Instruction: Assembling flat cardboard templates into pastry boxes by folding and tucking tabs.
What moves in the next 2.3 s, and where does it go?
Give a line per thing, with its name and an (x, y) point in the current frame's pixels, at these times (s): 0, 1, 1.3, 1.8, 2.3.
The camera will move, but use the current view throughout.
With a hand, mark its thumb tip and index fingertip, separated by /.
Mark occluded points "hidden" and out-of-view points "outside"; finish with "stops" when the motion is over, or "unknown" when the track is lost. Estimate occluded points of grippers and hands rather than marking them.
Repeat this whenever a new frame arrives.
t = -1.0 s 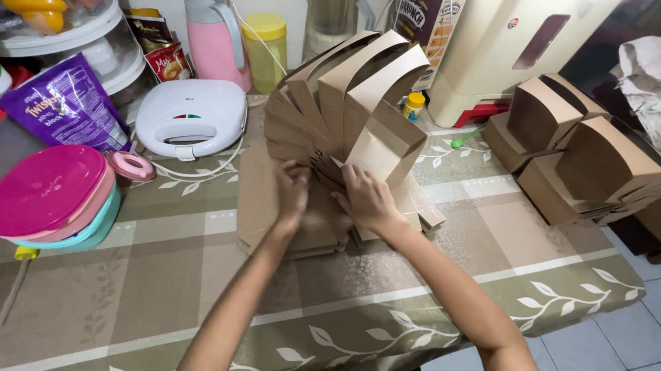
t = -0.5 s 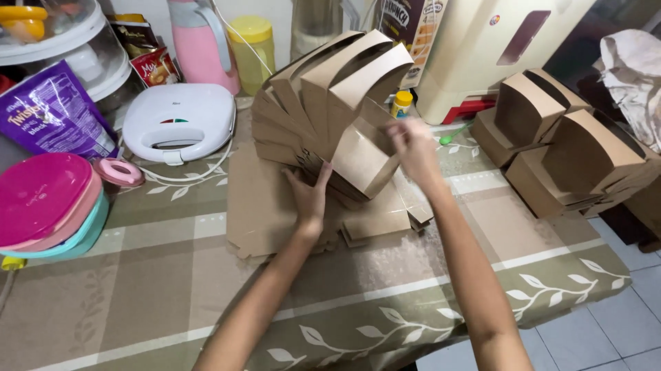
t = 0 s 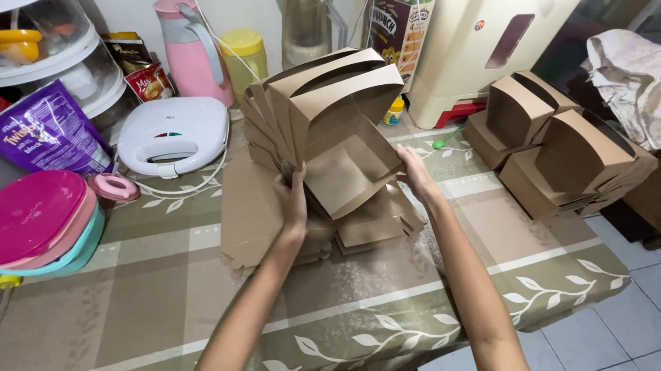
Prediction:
nested stack of brown cardboard pastry boxes: (325, 129) (435, 135) (461, 139) (461, 141) (469, 136)
left hand: (304, 161)/(285, 169) (388, 157)/(367, 158) (414, 153)/(392, 153) (416, 158)/(394, 156) (392, 187)/(379, 167)
right hand: (398, 145)/(395, 156) (491, 173)/(492, 176) (510, 181)/(510, 184) (517, 173)/(519, 174) (500, 182)/(510, 196)

